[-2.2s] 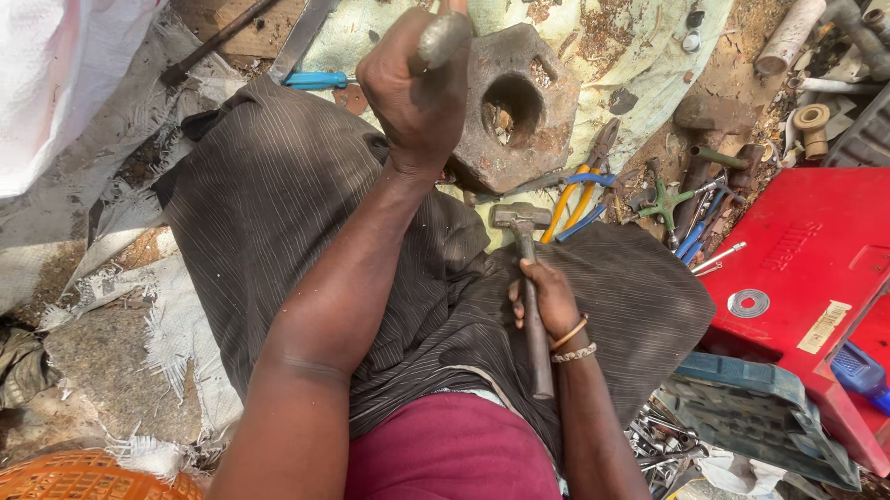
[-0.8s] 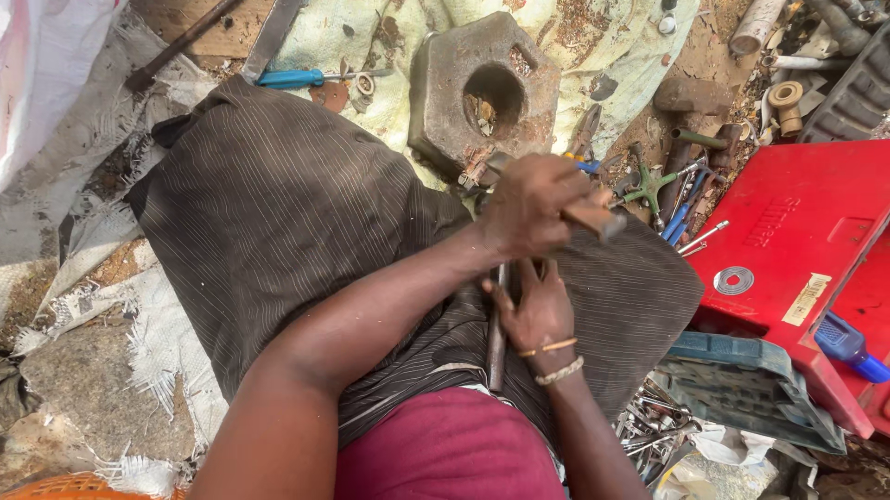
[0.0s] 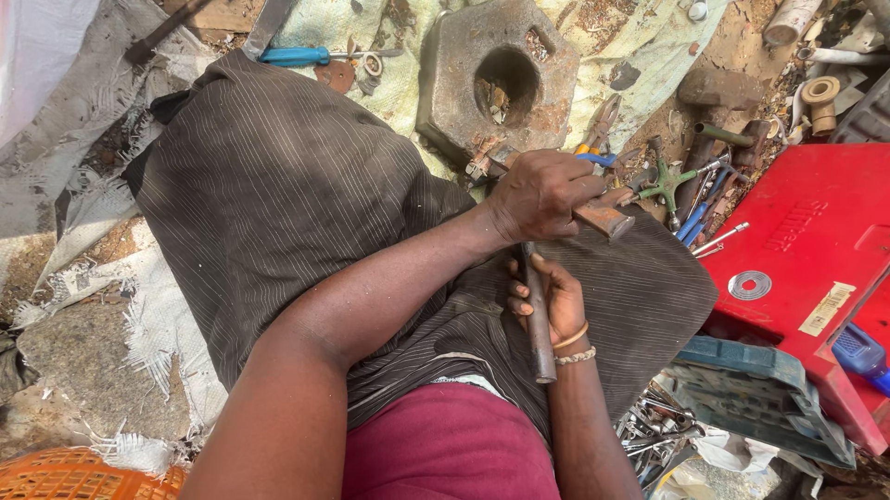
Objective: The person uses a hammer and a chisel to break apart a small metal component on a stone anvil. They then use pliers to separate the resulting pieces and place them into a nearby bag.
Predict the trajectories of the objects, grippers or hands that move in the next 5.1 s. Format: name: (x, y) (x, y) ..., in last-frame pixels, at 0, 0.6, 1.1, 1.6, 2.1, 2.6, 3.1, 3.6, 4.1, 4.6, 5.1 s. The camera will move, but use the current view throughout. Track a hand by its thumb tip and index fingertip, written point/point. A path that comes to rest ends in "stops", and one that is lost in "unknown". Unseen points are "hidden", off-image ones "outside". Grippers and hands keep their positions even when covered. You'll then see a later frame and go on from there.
small steel sledge hammer: (533, 278) (793, 368) (749, 322) (673, 277) (573, 282) (755, 322) (811, 431) (675, 301) (755, 319) (858, 384) (811, 417)
rusty flat chisel: (560, 192) (561, 170) (555, 157) (539, 133) (526, 161) (547, 143) (541, 130) (548, 146) (560, 153) (561, 138) (548, 126)
left hand: (581, 209)/(595, 191) (610, 181)/(585, 166) (609, 167)/(571, 168) (604, 126)/(573, 127) (609, 156)/(573, 147) (602, 133)/(567, 155) (597, 130)/(561, 134) (596, 141)/(562, 156) (610, 145)/(572, 160) (608, 128)/(579, 135) (601, 121)/(565, 127)
right hand: (538, 261)/(523, 257) (695, 341)/(754, 309) (669, 381)/(714, 346) (645, 316)/(672, 277) (574, 321)/(598, 278) (712, 355)/(738, 321) (737, 351)/(790, 290) (638, 331)/(664, 288) (715, 346)/(742, 301) (824, 351)/(816, 327) (721, 322)/(758, 269)

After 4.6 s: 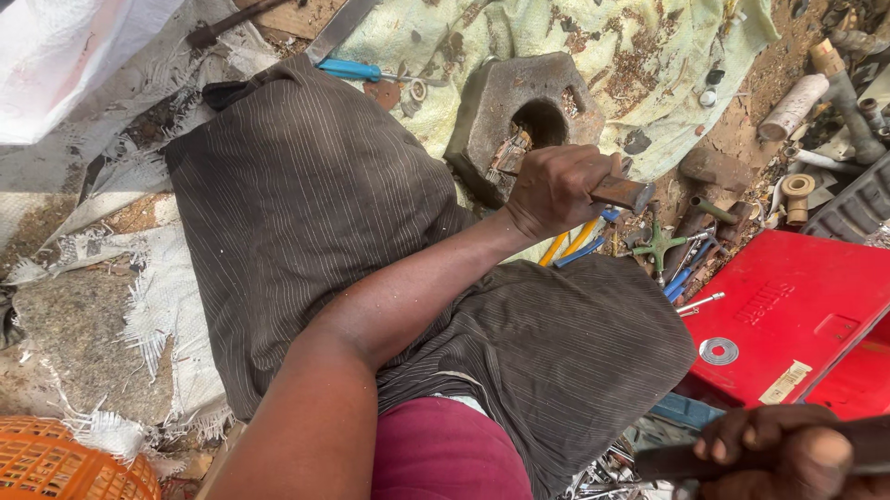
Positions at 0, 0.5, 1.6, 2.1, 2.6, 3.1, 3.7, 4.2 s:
small steel sledge hammer: (834, 450) (792, 475) (738, 353) (543, 324) (495, 301) (509, 312) (524, 318) hidden
rusty flat chisel: (577, 183) (567, 170) (561, 187) (472, 12) (396, 4) stops
small metal component with copper windings: (509, 150) (509, 150) (509, 150) (509, 150) (488, 177) (506, 187) (534, 190) (542, 226)
left hand: (629, 180)/(600, 182) (623, 173)/(587, 173) (622, 196)/(578, 192) (507, 20)/(498, 49) (490, 158)/(483, 112) (487, 164)/(485, 161) (487, 170)/(490, 129) (299, 1)/outside
right hand: (810, 411)/(801, 390) (718, 372)/(755, 328) (657, 351)/(660, 321) (544, 302)/(535, 293) (495, 253)/(494, 258) (503, 273)/(504, 278) (512, 284)/(514, 284) (715, 356)/(741, 346)

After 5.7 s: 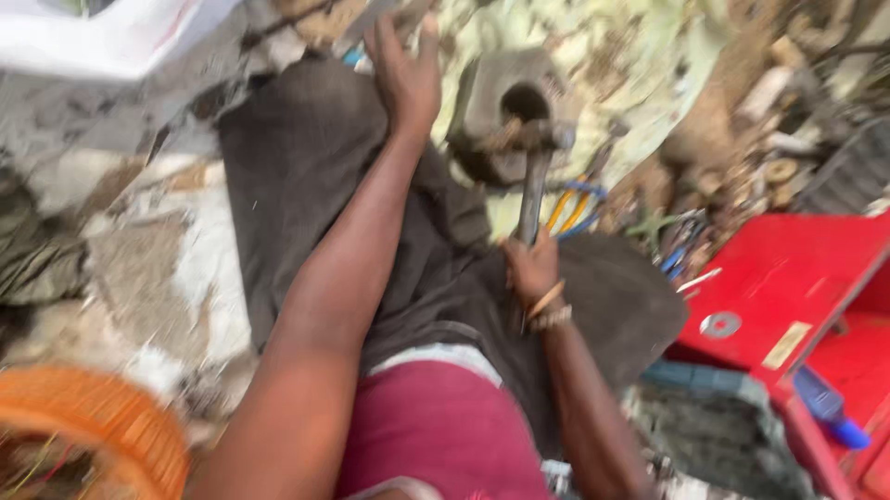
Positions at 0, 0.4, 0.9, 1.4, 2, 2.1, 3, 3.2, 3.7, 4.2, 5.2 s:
small steel sledge hammer: (531, 208) (521, 280) (515, 276) (484, 282) stops
small metal component with copper windings: (498, 139) (503, 163) (594, 169) (663, 163) (673, 148) (679, 145) (706, 312) (811, 384) (873, 411) (847, 390) (777, 344)
blue-handled pliers: (587, 204) (587, 204) (587, 204) (587, 204) (587, 204) (587, 204) (607, 270) (545, 265) (525, 275) (525, 275) (507, 270)
left hand: (438, 63)/(410, 38) (490, 174)/(486, 150) (498, 149)/(494, 121) (523, 155)/(509, 115) (509, 134)/(502, 112) (508, 132)/(501, 113) (514, 183)/(505, 169) (551, 210)/(536, 191) (574, 223)/(552, 209) (568, 224)/(547, 207) (557, 206)/(520, 220)
right hand: (501, 258)/(515, 250) (510, 275)/(516, 276) (503, 289)/(516, 268) (583, 236)/(582, 224) (629, 227)/(633, 229) (613, 231)/(619, 239) (613, 284)/(619, 241) (561, 285)/(552, 244) (537, 298)/(542, 253) (539, 298)/(543, 255) (517, 291)/(523, 264)

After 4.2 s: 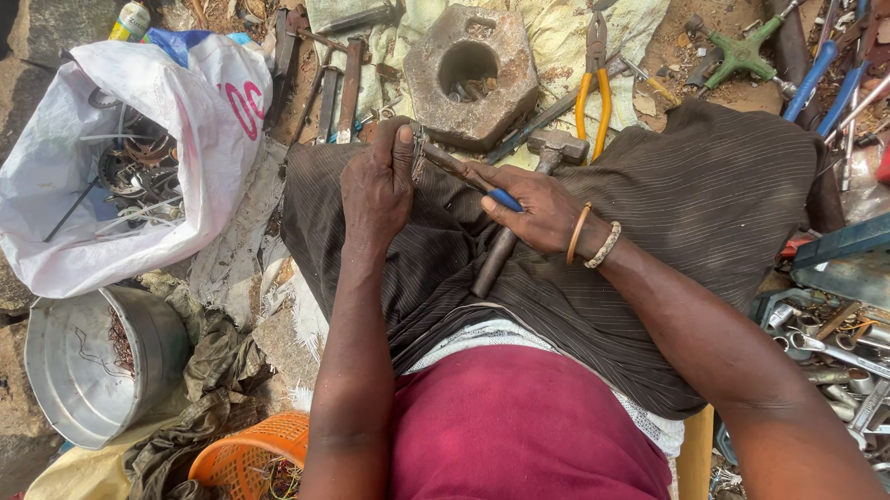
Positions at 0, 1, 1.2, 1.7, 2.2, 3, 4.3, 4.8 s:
left hand: (408, 132)/(407, 127) (411, 118)/(420, 149) (417, 121)/(421, 156) (416, 115)/(427, 148) (406, 119)/(428, 141) (415, 121)/(424, 128) (410, 112)/(434, 143) (396, 108)/(410, 115)
right hand: (485, 205)/(466, 161) (470, 211)/(477, 179) (473, 208)/(482, 175) (472, 203)/(480, 176) (473, 200)/(473, 162) (475, 193)/(461, 144) (471, 192)/(478, 172) (469, 192)/(459, 149)

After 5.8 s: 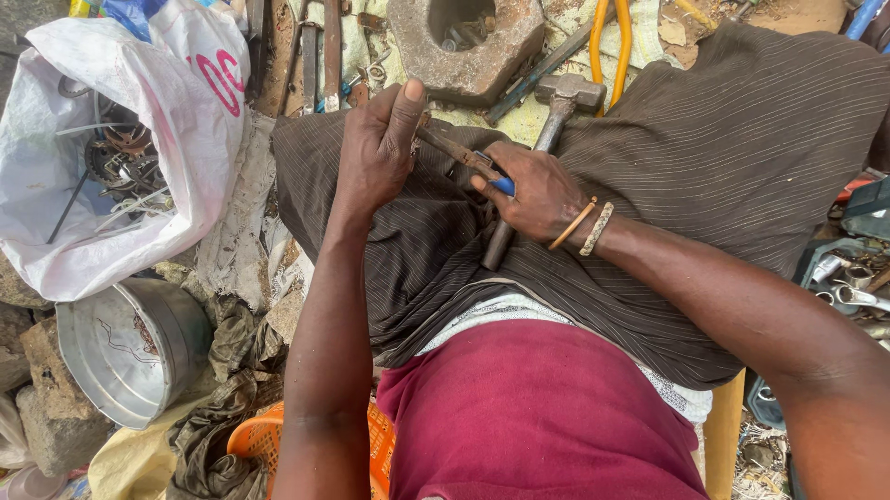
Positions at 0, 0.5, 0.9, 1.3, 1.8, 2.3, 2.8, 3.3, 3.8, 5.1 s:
small metal component with copper windings: (419, 132) (407, 126) (419, 115) (424, 114) (407, 98) (425, 125) (421, 111) (426, 112) (430, 114) (427, 124)
blue-handled pliers: (483, 169) (483, 158) (494, 151) (490, 160) (484, 156) (492, 163) (496, 150) (489, 158) (488, 168) (490, 166)
left hand: (412, 86)/(414, 133) (392, 86)/(411, 100) (396, 72)/(404, 106) (407, 75)/(410, 96) (434, 71)/(426, 95) (444, 79)/(449, 108) (414, 57)/(440, 86) (421, 60)/(448, 94) (438, 63)/(451, 100) (431, 69)/(449, 109)
right hand: (472, 181)/(493, 172) (474, 174)/(492, 163) (482, 166)/(474, 119) (480, 174)/(473, 133) (476, 177)/(491, 155) (482, 180)/(499, 171) (485, 171)/(486, 140) (477, 174)/(473, 131) (477, 185)/(485, 167) (482, 183)/(467, 135)

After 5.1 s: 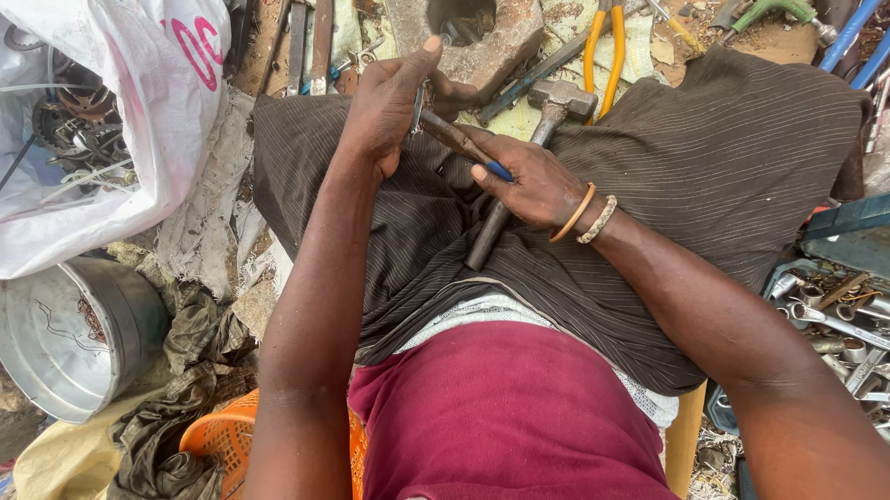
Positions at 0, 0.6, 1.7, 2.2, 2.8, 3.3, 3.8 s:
small metal component with copper windings: (420, 106) (420, 115) (426, 101) (414, 97) (422, 106) (434, 53) (431, 68)
blue-handled pliers: (480, 156) (487, 161) (487, 155) (480, 151) (491, 135) (500, 123) (494, 130)
left hand: (430, 48)/(444, 93) (435, 51)/(441, 98) (447, 36)/(447, 80) (431, 35)/(441, 73) (445, 47)/(457, 86) (454, 72)/(425, 50) (432, 86)/(410, 42)
right hand: (471, 172)/(459, 122) (472, 181)/(465, 140) (467, 178)/(469, 138) (477, 165)/(468, 121) (481, 154)/(477, 99) (483, 145)/(506, 142) (474, 160)/(497, 150)

